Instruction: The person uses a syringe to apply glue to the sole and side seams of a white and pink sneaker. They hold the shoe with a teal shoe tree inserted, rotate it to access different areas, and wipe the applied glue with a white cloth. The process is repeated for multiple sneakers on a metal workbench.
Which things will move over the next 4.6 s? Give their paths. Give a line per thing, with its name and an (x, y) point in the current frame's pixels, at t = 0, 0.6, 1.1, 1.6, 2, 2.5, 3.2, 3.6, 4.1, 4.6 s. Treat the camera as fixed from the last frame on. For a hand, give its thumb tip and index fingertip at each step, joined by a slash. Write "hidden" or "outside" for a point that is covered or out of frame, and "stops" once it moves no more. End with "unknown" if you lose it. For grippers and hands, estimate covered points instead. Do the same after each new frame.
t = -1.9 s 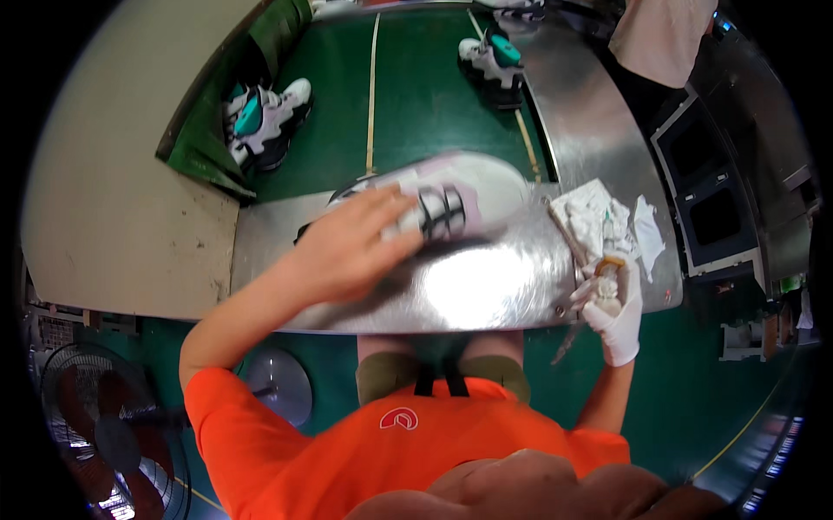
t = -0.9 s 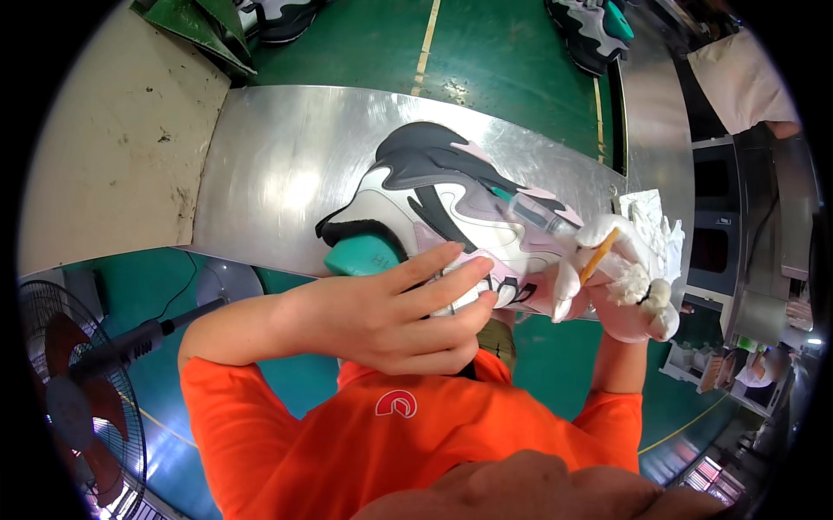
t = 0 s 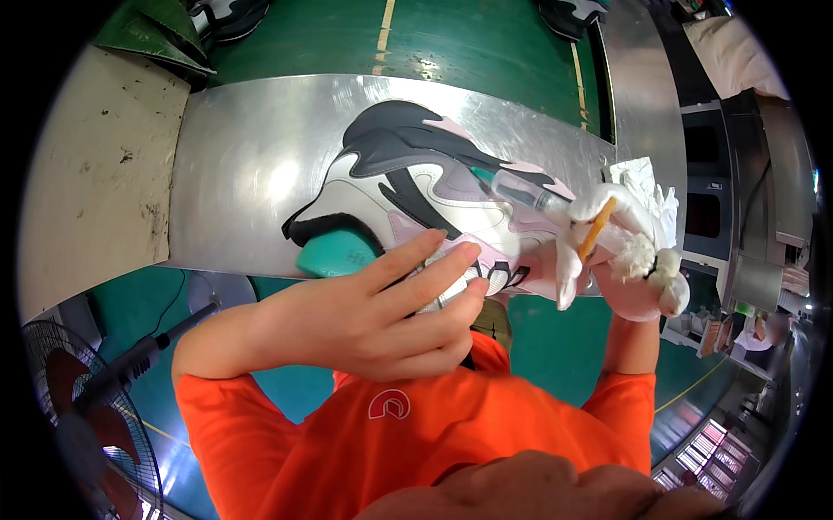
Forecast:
glue syringe with teal tip: (557, 211) (589, 213) (609, 225) (621, 247) (615, 260) (593, 279) (603, 299) (566, 268) (541, 266) (626, 283)
white and pink sneaker: (423, 205) (440, 208) (458, 201) (471, 208) (463, 210) (453, 224) (465, 218) (508, 187) (554, 193) (511, 186)
left hand: (441, 323)/(440, 323) (437, 313)/(443, 319) (429, 292)/(452, 302) (430, 287)/(456, 287) (434, 318)/(463, 316) (433, 332)/(458, 329) (428, 327)/(462, 318) (456, 231)/(497, 187) (603, 160)/(556, 120) (602, 219)/(598, 182)
right hand: (678, 305)/(558, 205) (699, 283)/(598, 203) (700, 287)/(619, 220) (690, 308)/(616, 247) (667, 321)/(604, 257) (636, 341)/(587, 277) (592, 383)/(600, 299) (539, 368)/(565, 284) (510, 360)/(531, 293) (627, 373)/(618, 286)

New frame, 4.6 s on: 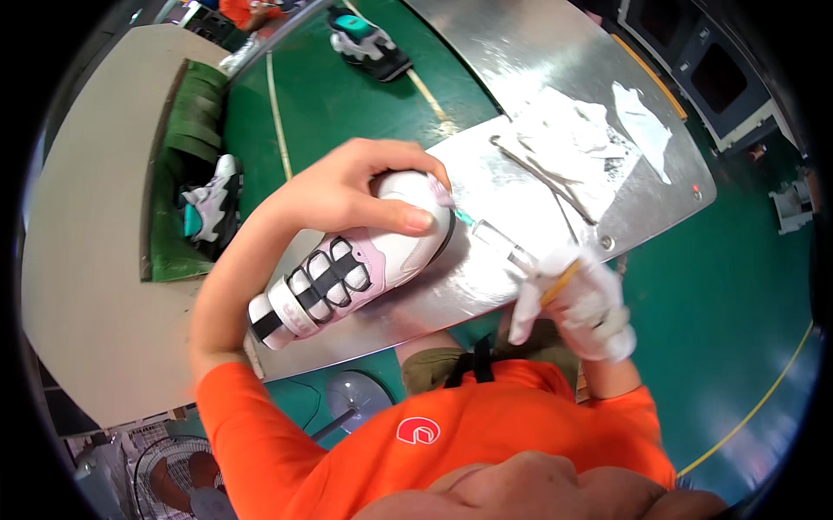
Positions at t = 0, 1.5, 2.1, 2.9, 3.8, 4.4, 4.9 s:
glue syringe with teal tip: (518, 257) (388, 139) (554, 186) (570, 221) (466, 285) (527, 274) (536, 292)
white and pink sneaker: (354, 260) (270, 212) (231, 184) stops
white and pink sneaker: (368, 45) (368, 45) (368, 45) (363, 295) (368, 304) (386, 310) (388, 313)
left hand: (424, 230)/(437, 189) (192, 224)/(199, 212) (286, 55)/(251, 64) (373, 354)/(373, 357) (365, 355)/(361, 350) (400, 375)/(379, 361) (393, 372)/(374, 367)
right hand: (588, 358)/(525, 263) (404, 226)/(395, 128) (512, 253)/(549, 194) (557, 282)/(562, 221) (571, 344)/(490, 282) (638, 325)/(536, 275) (636, 357)/(543, 294)

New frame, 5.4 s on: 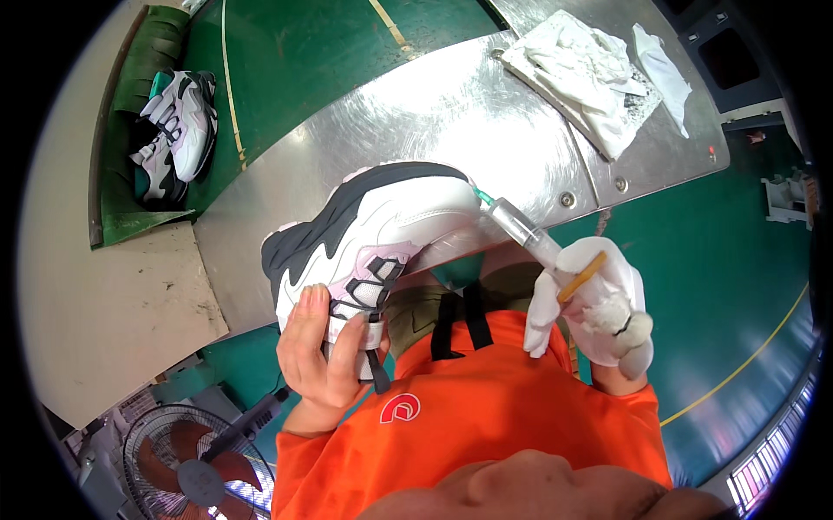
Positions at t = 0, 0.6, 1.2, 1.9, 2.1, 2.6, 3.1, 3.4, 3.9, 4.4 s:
glue syringe with teal tip: (547, 250) (501, 223) (484, 210) (371, 141) (259, 146) (284, 128) (332, 136) (350, 138) (394, 111) (582, 147)
white and pink sneaker: (361, 247) (364, 191) (356, 160) (276, 226) (268, 216) (290, 188) (309, 189) (309, 187) (311, 180) (220, 93)
left hand: (373, 319)/(351, 313) (323, 262)/(299, 212) (338, 146)/(372, 95) (206, 137)/(234, 62) (169, 149)/(193, 96) (186, 153)/(214, 130) (198, 154)/(228, 137) (201, 153)/(231, 138) (210, 147)/(235, 133) (180, 124)/(186, 142)
right hand: (615, 377)/(545, 260) (502, 355)/(486, 261) (492, 328)/(476, 238) (561, 404)/(400, 176) (455, 334)/(289, 131) (355, 157)/(312, 118) (394, 153)/(356, 132) (434, 144)/(376, 132) (541, 106)/(416, 95) (555, 173)/(595, 115)

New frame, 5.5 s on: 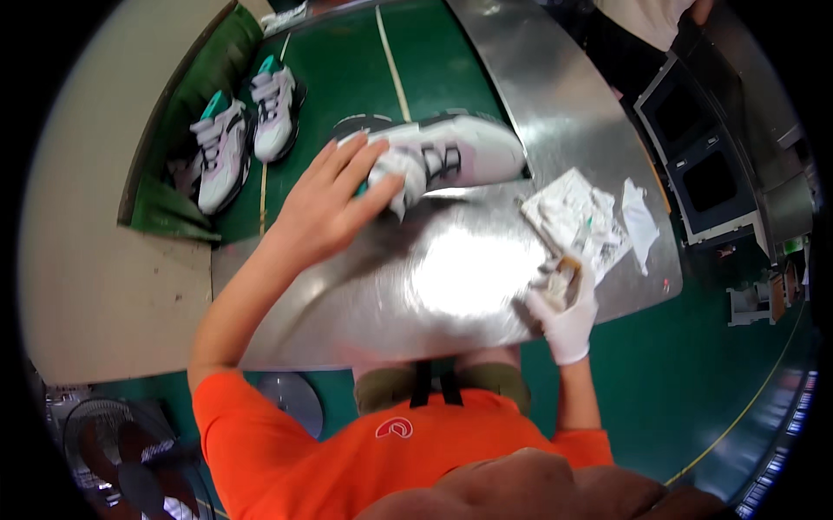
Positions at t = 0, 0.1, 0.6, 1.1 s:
glue syringe with teal tip: (568, 270) (578, 286) (492, 352) (507, 328)
white and pink sneaker: (432, 156) (396, 315) (375, 337) (385, 330)
left hand: (368, 209)/(388, 188) (350, 352)/(358, 351) (347, 373)/(352, 378) (352, 376)/(362, 370)
right hand: (539, 300)/(571, 258) (553, 315)/(574, 272) (577, 429)/(500, 342) (590, 387)/(519, 327)

